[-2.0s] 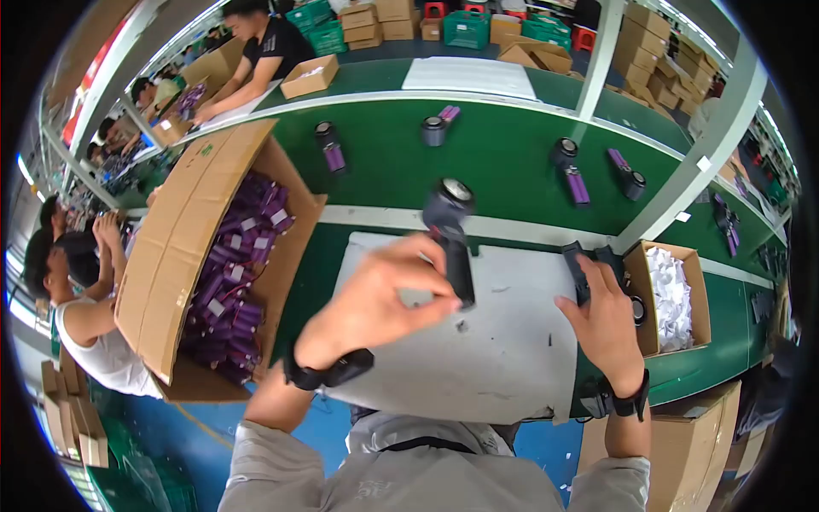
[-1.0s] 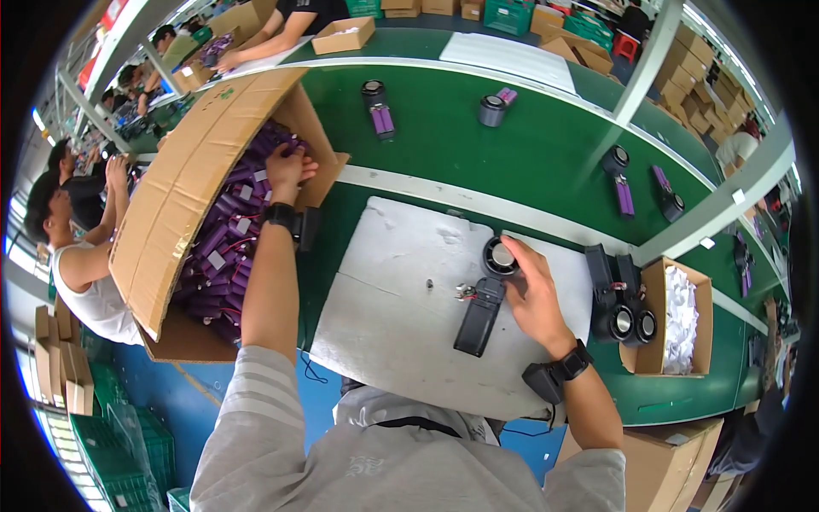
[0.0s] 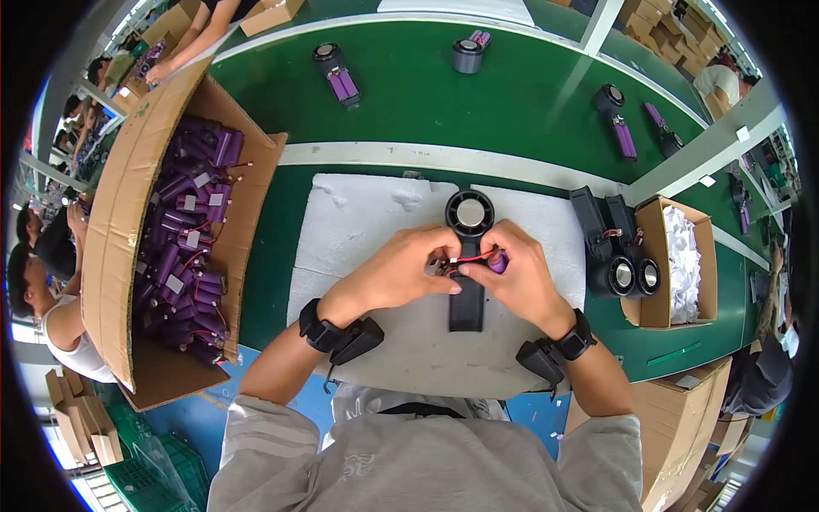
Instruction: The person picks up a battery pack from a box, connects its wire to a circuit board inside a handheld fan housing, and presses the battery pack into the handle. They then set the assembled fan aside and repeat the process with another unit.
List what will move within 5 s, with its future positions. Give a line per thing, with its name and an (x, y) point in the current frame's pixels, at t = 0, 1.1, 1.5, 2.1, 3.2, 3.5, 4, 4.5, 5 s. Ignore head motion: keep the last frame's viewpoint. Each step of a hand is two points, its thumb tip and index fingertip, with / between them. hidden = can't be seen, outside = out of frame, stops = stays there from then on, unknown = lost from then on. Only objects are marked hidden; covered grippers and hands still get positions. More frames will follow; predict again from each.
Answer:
purple battery pack: (496, 261) (493, 291) (505, 282) (503, 282) (501, 288) (501, 288) (497, 292) (500, 273) (502, 270)
left hand: (456, 280)/(452, 252) (443, 277)/(457, 264) (453, 280)/(453, 271) (451, 275)/(460, 262) (450, 272)/(460, 246) (451, 271)/(463, 245) (448, 273)/(466, 246) (449, 262)/(468, 232) (450, 266)/(465, 247)
right hand: (469, 269)/(485, 258) (476, 285)/(471, 280) (479, 276)/(470, 261) (468, 275)/(464, 266) (474, 273)/(468, 265) (472, 275)/(468, 267) (472, 275)/(470, 271) (470, 264)/(475, 236) (472, 264)/(476, 237)

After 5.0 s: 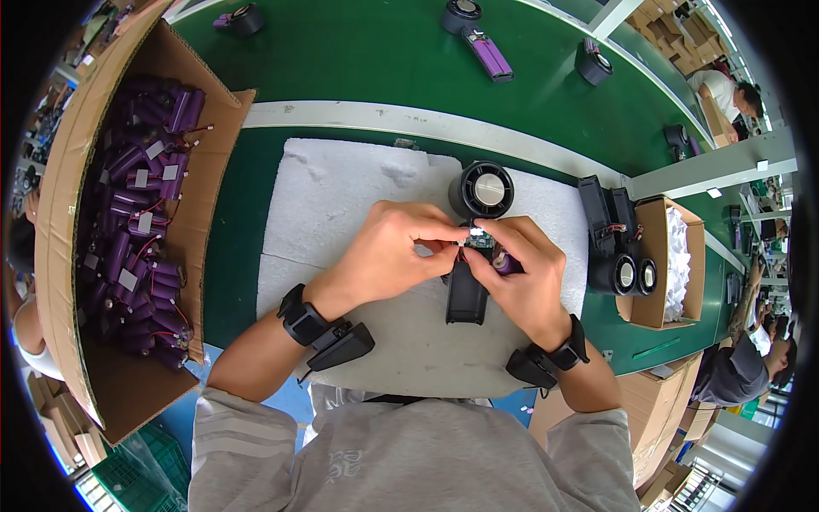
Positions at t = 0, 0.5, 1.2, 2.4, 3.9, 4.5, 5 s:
black handheld fan housing: (475, 244) (474, 244) (474, 243) (469, 246) (453, 225) stops
purple battery pack: (507, 262) (510, 254) (508, 260) (512, 271) (498, 249) stops
left hand: (449, 254)/(468, 234) (454, 260)/(469, 229) (458, 264)/(463, 234) (456, 250)/(472, 238) (436, 242)/(456, 221) stops
right hand: (472, 252)/(481, 224) (471, 246)/(481, 227) (477, 253)/(482, 238) (484, 278)/(484, 251) (513, 262)/(519, 259) (544, 255)/(548, 242) (517, 254)/(513, 218)

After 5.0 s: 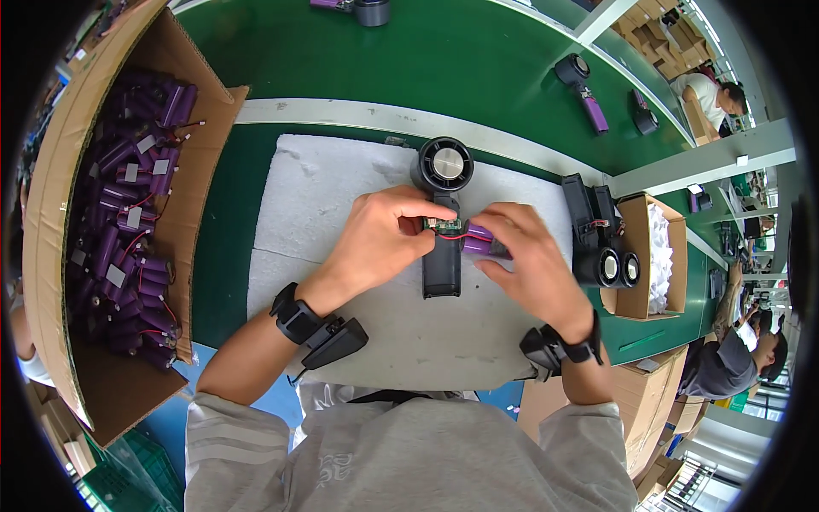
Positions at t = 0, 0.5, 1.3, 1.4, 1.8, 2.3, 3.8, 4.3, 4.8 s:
black handheld fan housing: (443, 220) (439, 216) (440, 217) (438, 217) (440, 214) (434, 220) (489, 57) (596, 94) (596, 94)
purple battery pack: (488, 242) (479, 282) (448, 268) (445, 269) (444, 259) (437, 263) (486, 81) (583, 107) (583, 107)
black handheld fan housing: (587, 232) (587, 232) (587, 232) (587, 232) (587, 232) (587, 232) hidden (591, 232) (609, 220)
left hand: (426, 236)/(450, 216) (431, 243)/(451, 219) (435, 240)/(454, 219) (433, 241)/(454, 219) (431, 234)/(457, 214) (432, 254)/(449, 220) (372, 142)/(349, 100) (183, 151)/(177, 129) (199, 127)/(193, 102)
right hand: (505, 250)/(501, 215) (493, 323)/(462, 248) (454, 314)/(447, 245) (452, 309)/(447, 249) (458, 303)/(452, 263) (453, 298)/(455, 262) (495, 108)/(510, 73) (573, 218)/(586, 186) (571, 219)/(569, 184)

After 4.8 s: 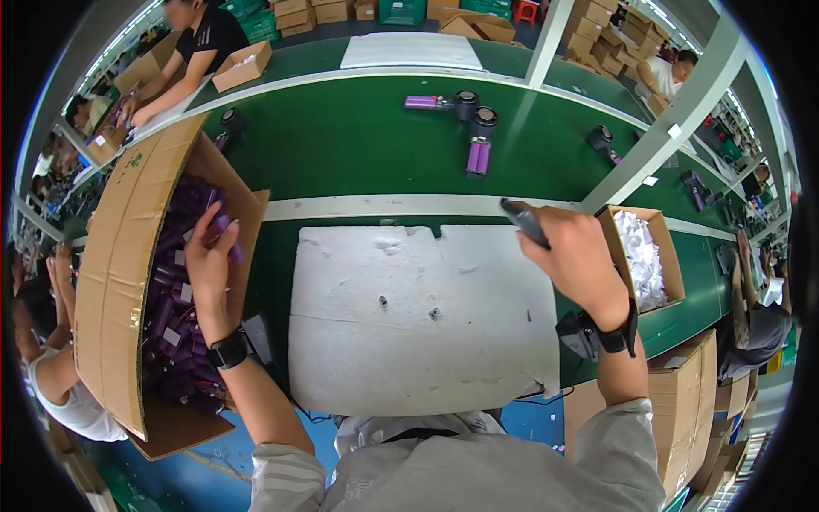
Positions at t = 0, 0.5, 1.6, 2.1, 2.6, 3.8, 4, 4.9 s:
black handheld fan housing: (537, 234) (441, 271) (431, 271) (432, 274) (430, 270) (409, 286) (412, 285) (428, 270)
purple battery pack: (225, 237) (415, 249) (459, 291) (456, 300) (461, 299) (469, 294) (472, 294) (460, 301)
left hand: (235, 225)/(227, 205) (405, 229)/(409, 246) (424, 302)/(432, 286) (412, 303)/(429, 292) (431, 295)/(432, 290) (434, 291)/(444, 272) (434, 289)/(446, 268) (423, 289)/(430, 268)
right hand: (528, 246)/(518, 219) (452, 295)/(428, 273) (439, 293)/(438, 282) (440, 299)/(441, 294) (437, 299)/(443, 293) (454, 288)/(455, 284) (456, 289)/(457, 285) (444, 294)/(445, 293)

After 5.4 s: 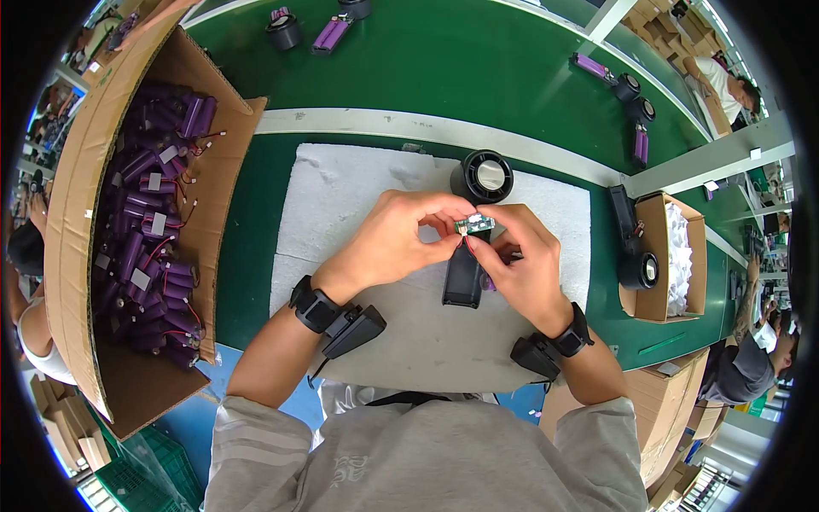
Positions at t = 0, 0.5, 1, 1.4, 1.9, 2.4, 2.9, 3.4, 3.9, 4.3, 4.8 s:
black handheld fan housing: (473, 230) (474, 233) (476, 236) (476, 238) (476, 238) (476, 237) (461, 219) stops
purple battery pack: (494, 274) (500, 282) (500, 282) (500, 282) (500, 282) (507, 272) (503, 251) stops
left hand: (455, 239)/(473, 211) (455, 240)/(474, 220) (450, 249)/(472, 225) (454, 249)/(473, 227) (452, 241)/(473, 231) (453, 240)/(481, 233) (446, 238)/(468, 215) stops
right hand: (474, 240)/(480, 212) (477, 241)/(483, 210) (481, 250)/(484, 233) (481, 247)/(482, 231) (482, 241)/(487, 228) (489, 277)/(495, 240) (517, 263)/(517, 245) (514, 269)/(520, 261) (514, 268)/(520, 266) (521, 263)/(525, 257) (535, 211)/(541, 177)

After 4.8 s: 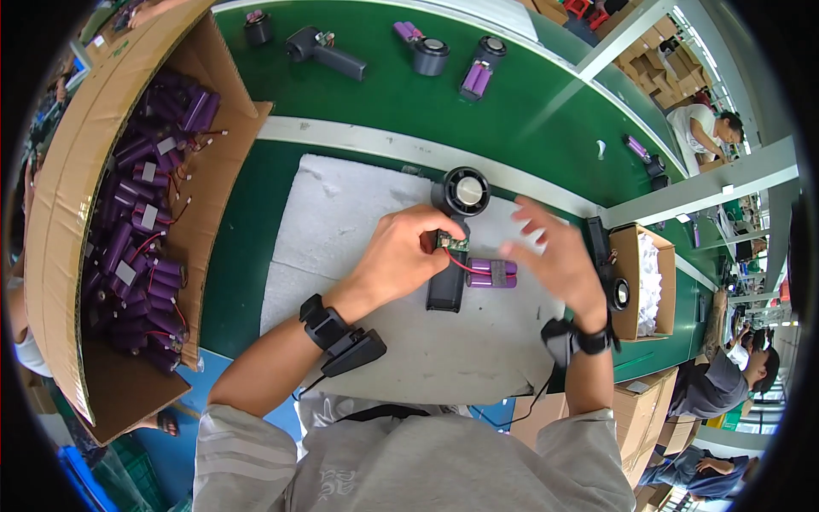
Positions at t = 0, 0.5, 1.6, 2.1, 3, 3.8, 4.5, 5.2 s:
black handheld fan housing: (453, 241) (458, 241) (458, 244) (458, 241) (453, 242) (454, 242) (512, 89) (528, 96)
purple battery pack: (491, 273) (497, 306) (456, 291) (455, 284) (453, 282) (453, 283) (519, 114) (533, 117)
dark gray handheld fan housing: (325, 54) (325, 54) (325, 54) (325, 54) (325, 54) (325, 54) (325, 54) (491, 187)
left hand: (441, 254)/(456, 237) (446, 259)/(461, 238) (442, 253)/(461, 240) (445, 251)/(462, 238) (448, 276)/(460, 240) (446, 274)/(460, 239) (452, 231)/(460, 188) (227, 129)/(216, 125)
right hand: (519, 238)/(527, 206) (493, 320)/(476, 264) (455, 321)/(455, 268) (454, 316)/(466, 289) (451, 316)/(476, 284) (455, 317)/(456, 263) (528, 130)/(526, 98) (523, 203)/(516, 173)

